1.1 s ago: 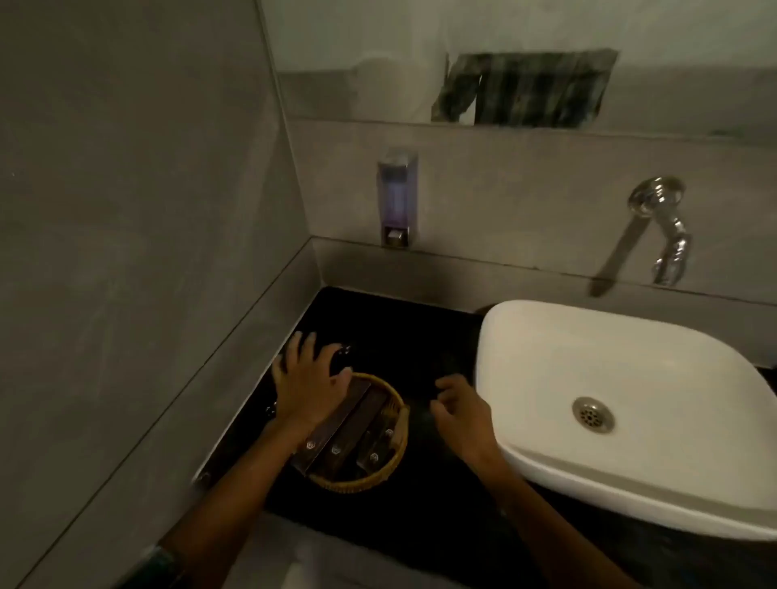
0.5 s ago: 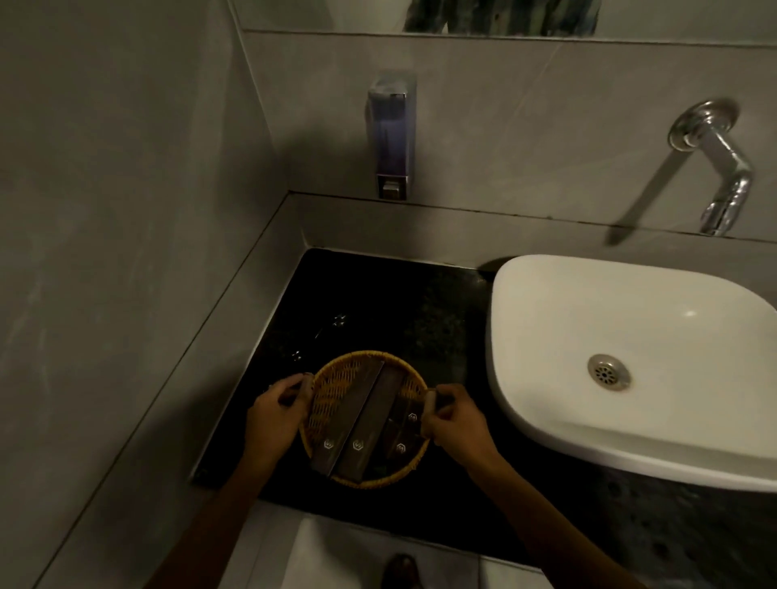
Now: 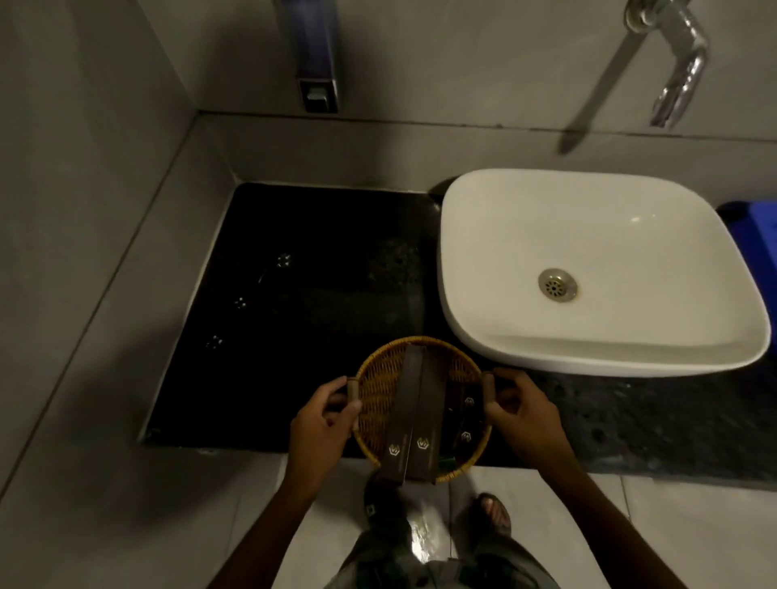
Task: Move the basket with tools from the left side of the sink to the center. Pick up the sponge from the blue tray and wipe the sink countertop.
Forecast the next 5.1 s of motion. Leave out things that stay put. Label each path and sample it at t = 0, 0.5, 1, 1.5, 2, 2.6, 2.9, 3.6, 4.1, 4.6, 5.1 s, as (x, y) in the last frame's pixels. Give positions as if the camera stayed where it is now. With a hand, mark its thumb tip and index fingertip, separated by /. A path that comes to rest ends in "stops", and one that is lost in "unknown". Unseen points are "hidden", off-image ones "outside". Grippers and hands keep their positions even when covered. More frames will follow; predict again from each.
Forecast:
green sponge cloth: hidden outside outside outside outside (221, 380) (220, 371) (277, 242) (245, 256) (329, 231) (323, 259)
left hand: (354, 405)/(343, 379) (547, 340)/(550, 313) outside outside (729, 237)/(689, 211) (204, 370)/(178, 338) (262, 362)/(220, 341) (315, 247)/(293, 223) (271, 259)/(249, 238) (359, 243)/(344, 217) (361, 292)/(346, 265)
right hand: (482, 393)/(488, 374) (654, 386)/(655, 384) outside outside outside/(759, 245) (256, 359)/(274, 326) (356, 279)/(380, 257) (365, 267)/(389, 245) (369, 266)/(390, 245) (388, 264)/(400, 239) (395, 309)/(393, 267)

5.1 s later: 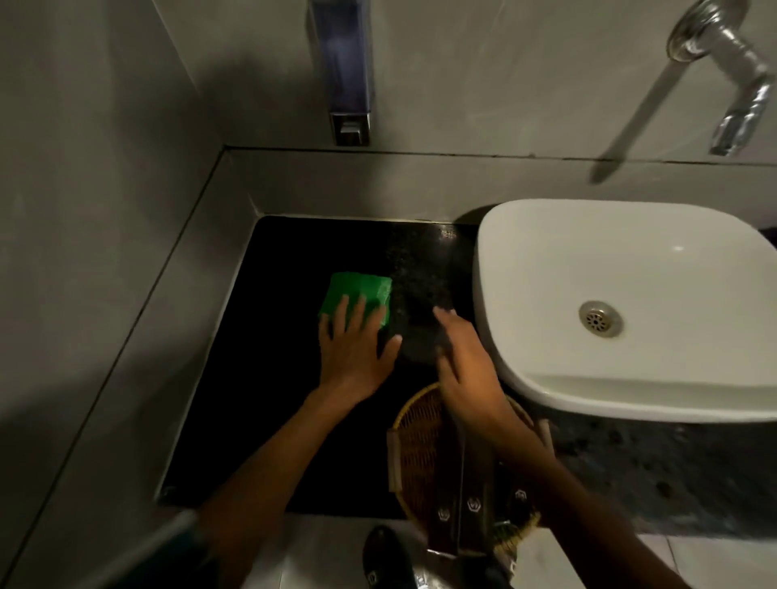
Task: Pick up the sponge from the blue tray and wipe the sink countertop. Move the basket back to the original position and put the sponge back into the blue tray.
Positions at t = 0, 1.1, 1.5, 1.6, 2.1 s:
round wicker basket with tools: (467, 468) (331, 411) stops
green sponge cloth: (357, 300) (350, 302) (350, 302) (352, 301) (466, 286)
left hand: (397, 334)/(379, 304) (261, 377)/(258, 360) (284, 361)/(270, 324) (290, 362)/(277, 323) (429, 285)/(402, 274)
right hand: (439, 355)/(435, 309) (389, 385)/(391, 377) (366, 296)/(388, 305) (361, 297)/(383, 304) (480, 278)/(476, 272)

